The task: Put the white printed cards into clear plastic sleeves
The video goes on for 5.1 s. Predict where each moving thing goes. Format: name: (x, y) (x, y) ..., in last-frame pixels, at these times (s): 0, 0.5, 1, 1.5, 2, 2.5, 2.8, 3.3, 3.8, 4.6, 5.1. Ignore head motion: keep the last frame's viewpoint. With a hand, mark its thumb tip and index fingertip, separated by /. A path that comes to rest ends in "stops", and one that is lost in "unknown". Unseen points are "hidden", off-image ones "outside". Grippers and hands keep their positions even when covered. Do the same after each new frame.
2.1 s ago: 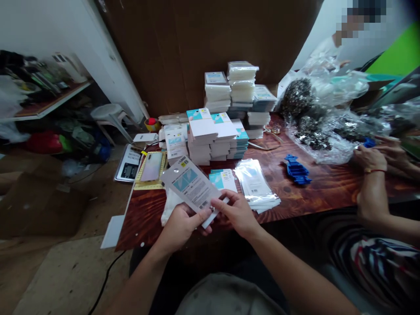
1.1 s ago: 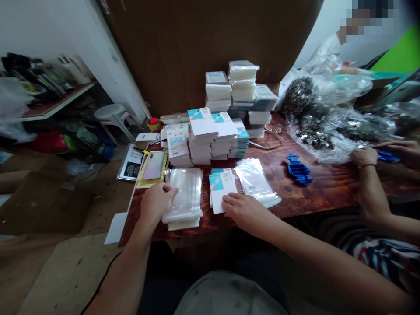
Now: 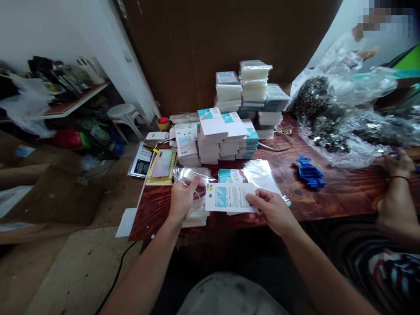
white printed card: (231, 197) (232, 186) (230, 185) (223, 200) (208, 185) (264, 173) (262, 177) stops
clear plastic sleeve: (192, 182) (191, 179) (182, 178) (219, 198) (208, 186) (264, 173) (262, 177) stops
white printed card: hidden hidden hidden (231, 177) (231, 177) (231, 177) (231, 177) (228, 190) (235, 190) (239, 205) (240, 202)
clear plastic sleeve: hidden hidden hidden hidden hidden (166, 175) (126, 223) (134, 210) (133, 214) (202, 181) (193, 169)
left hand: (200, 176)/(197, 184) (201, 181)/(197, 187) (199, 184)/(201, 185) (209, 192)/(211, 190) (208, 189)/(211, 184) (183, 185)/(178, 181) (180, 196)/(176, 188) (160, 228)/(151, 207) (133, 226)/(125, 209) (218, 184)/(215, 184) (208, 174)/(206, 178)
right hand: (247, 195)/(254, 201) (247, 186)/(250, 193) (246, 185)/(247, 192) (230, 200)/(224, 184) (223, 192)/(230, 201) (267, 183)/(274, 189) (260, 185)/(264, 178) (232, 219)/(223, 205) (246, 207)/(233, 202) (227, 172)/(222, 171) (253, 192)/(256, 185)

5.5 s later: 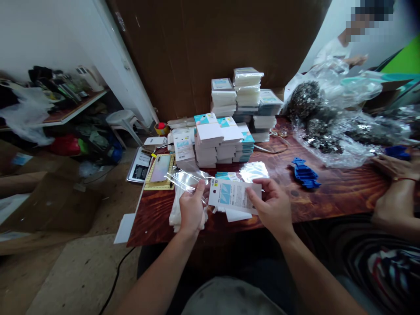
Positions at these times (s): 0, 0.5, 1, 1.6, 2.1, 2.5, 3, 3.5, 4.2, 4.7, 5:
white printed card: (235, 195) (232, 195) (220, 196) (211, 196) (207, 188) (235, 192) (241, 185) (257, 181) stops
clear plastic sleeve: (189, 182) (189, 182) (217, 195) (209, 195) (207, 188) (235, 192) (241, 185) (257, 181) stops
white printed card: hidden hidden hidden hidden hidden hidden (226, 189) (233, 192) (226, 217) (229, 199) (220, 193)
left hand: (205, 181)/(203, 185) (204, 182)/(201, 186) (211, 190)/(211, 186) (208, 197)/(210, 196) (232, 209)/(230, 209) (205, 190)/(205, 192) (186, 193)/(176, 190) (179, 191)/(175, 196) (196, 180)/(194, 187) (197, 185)/(194, 188) (193, 187)/(190, 187)
right hand: (248, 189)/(253, 183) (246, 188)/(251, 183) (227, 188)/(225, 178) (223, 198)/(220, 200) (229, 193)/(235, 199) (253, 185)/(255, 179) (252, 182)/(260, 170) (240, 218)/(234, 207) (246, 212)/(252, 222) (246, 200)/(248, 206) (238, 196)/(241, 203)

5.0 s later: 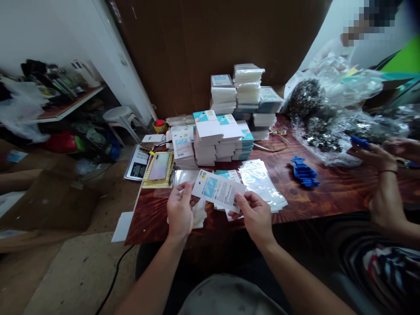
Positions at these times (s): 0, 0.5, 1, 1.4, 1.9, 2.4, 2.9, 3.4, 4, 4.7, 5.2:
white printed card: (219, 191) (207, 192) (202, 192) (229, 177) (258, 179) (258, 179) (258, 179) (258, 179) (258, 179) (258, 179) hidden
clear plastic sleeve: (188, 187) (203, 191) (201, 192) (229, 177) (258, 179) (258, 179) (258, 179) (258, 179) (258, 179) (258, 179) hidden
white printed card: (229, 175) (229, 175) (229, 175) (230, 183) (231, 192) (233, 198) (223, 212) (224, 195) (203, 192) (211, 182) (256, 182)
clear plastic sleeve: hidden hidden hidden (189, 192) (189, 192) (191, 193) (189, 177) (189, 185) (202, 191) (211, 182) (256, 182)
left hand: (192, 185)/(190, 185) (200, 189)/(198, 183) (212, 198)/(212, 195) (218, 198)/(214, 196) (180, 193)/(175, 198) (181, 183)/(181, 189) (190, 175)/(190, 182) (196, 184)/(195, 188) (216, 200)/(215, 191) (227, 208)/(222, 198) (182, 194)/(173, 194)
right hand: (238, 194)/(240, 201) (224, 199)/(229, 206) (218, 206)/(219, 199) (246, 182)/(246, 179) (239, 219)/(234, 208) (243, 219)/(244, 224) (239, 205)/(238, 209) (235, 195)/(236, 199) (220, 191)/(224, 200) (225, 200)/(223, 197) (262, 184)/(264, 177)

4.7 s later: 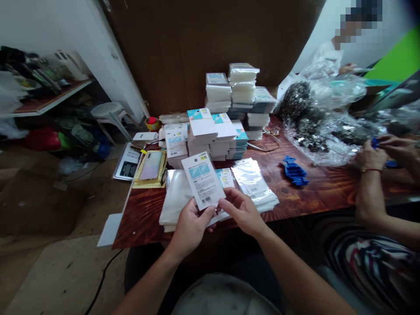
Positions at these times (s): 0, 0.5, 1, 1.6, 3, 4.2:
white printed card: (203, 181) (248, 181) stops
clear plastic sleeve: (203, 181) (248, 181) stops
white printed card: (225, 179) (225, 179) (222, 191) (229, 192) (211, 193) (187, 186)
clear plastic sleeve: (177, 192) (177, 192) (180, 193) (182, 188) (162, 188) (185, 185)
left hand: (219, 207)/(215, 198) (174, 194)/(165, 194) (168, 189)/(168, 192) (172, 183)/(171, 184) (188, 184)/(187, 185) (205, 203)/(205, 214)
right hand: (217, 200)/(215, 197) (255, 183)/(257, 177) (239, 212)/(229, 211) (247, 195)/(247, 197) (228, 190)/(233, 196) (205, 197)/(210, 200)

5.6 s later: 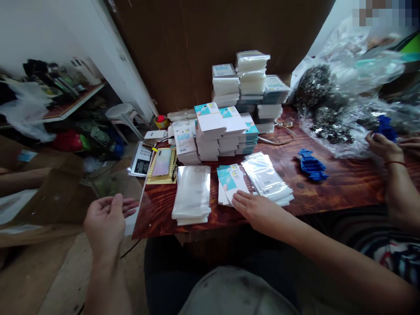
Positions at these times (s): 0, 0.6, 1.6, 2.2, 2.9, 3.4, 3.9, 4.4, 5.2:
white printed card: (233, 183) (233, 214) (208, 191) (221, 175) (266, 174) stops
clear plastic sleeve: (115, 188) (190, 179) (207, 191) (222, 175) (266, 174) stops
white printed card: hidden (237, 180) (237, 180) (237, 180) (237, 180) (234, 185) (234, 185) (244, 202) (220, 199)
clear plastic sleeve: hidden hidden hidden (192, 188) (192, 188) (193, 191) (194, 187) (190, 180) (216, 196)
left hand: (125, 196)/(122, 197) (187, 175)/(187, 179) (210, 189)/(209, 183) (228, 199)/(224, 186) (194, 186)/(182, 181) (178, 187)/(177, 192) (197, 183)/(198, 185) (196, 175)/(195, 178) (213, 191)/(213, 185)
right hand: (243, 209)/(232, 206) (252, 197)/(257, 205) (226, 202)/(223, 194) (234, 195)/(228, 193) (273, 180)/(281, 175) (242, 205)/(240, 208) (241, 203)/(239, 204) (262, 192)/(267, 200) (231, 209)/(230, 187)

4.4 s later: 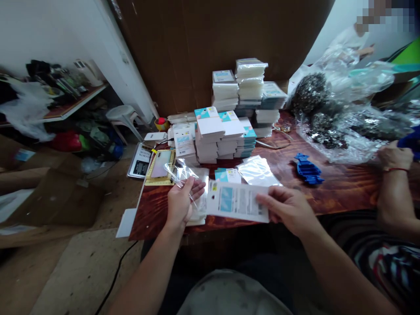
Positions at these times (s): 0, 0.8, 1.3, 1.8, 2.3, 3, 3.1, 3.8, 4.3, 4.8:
white printed card: (238, 201) (214, 198) (250, 171) (262, 176) (262, 176) (262, 176) (262, 176) (262, 176) (262, 176) hidden
clear plastic sleeve: (188, 181) (212, 196) (250, 171) (262, 176) (262, 176) (262, 176) (262, 176) (262, 176) (262, 176) hidden
white printed card: (228, 175) (228, 175) (228, 175) (229, 185) (242, 174) (225, 200) (228, 213) (214, 191) (227, 179) (259, 174)
clear plastic sleeve: hidden hidden (194, 190) (189, 192) (191, 189) (193, 175) (192, 174) (211, 189) (227, 179) (259, 174)
left hand: (194, 178)/(193, 180) (210, 193)/(211, 187) (199, 189)/(192, 184) (179, 191)/(177, 195) (190, 181)/(188, 185) (198, 181)/(198, 184) (196, 179)/(196, 183) (204, 185)/(204, 179) (215, 194)/(211, 190) (184, 194)/(175, 194)
right hand: (258, 194)/(263, 203) (228, 211)/(227, 190) (262, 181)/(264, 179) (228, 210)/(228, 206) (258, 187)/(257, 187) (246, 202)/(250, 210) (247, 206)/(253, 214) (232, 202)/(234, 205) (245, 186)/(245, 185) (230, 206)/(231, 198)

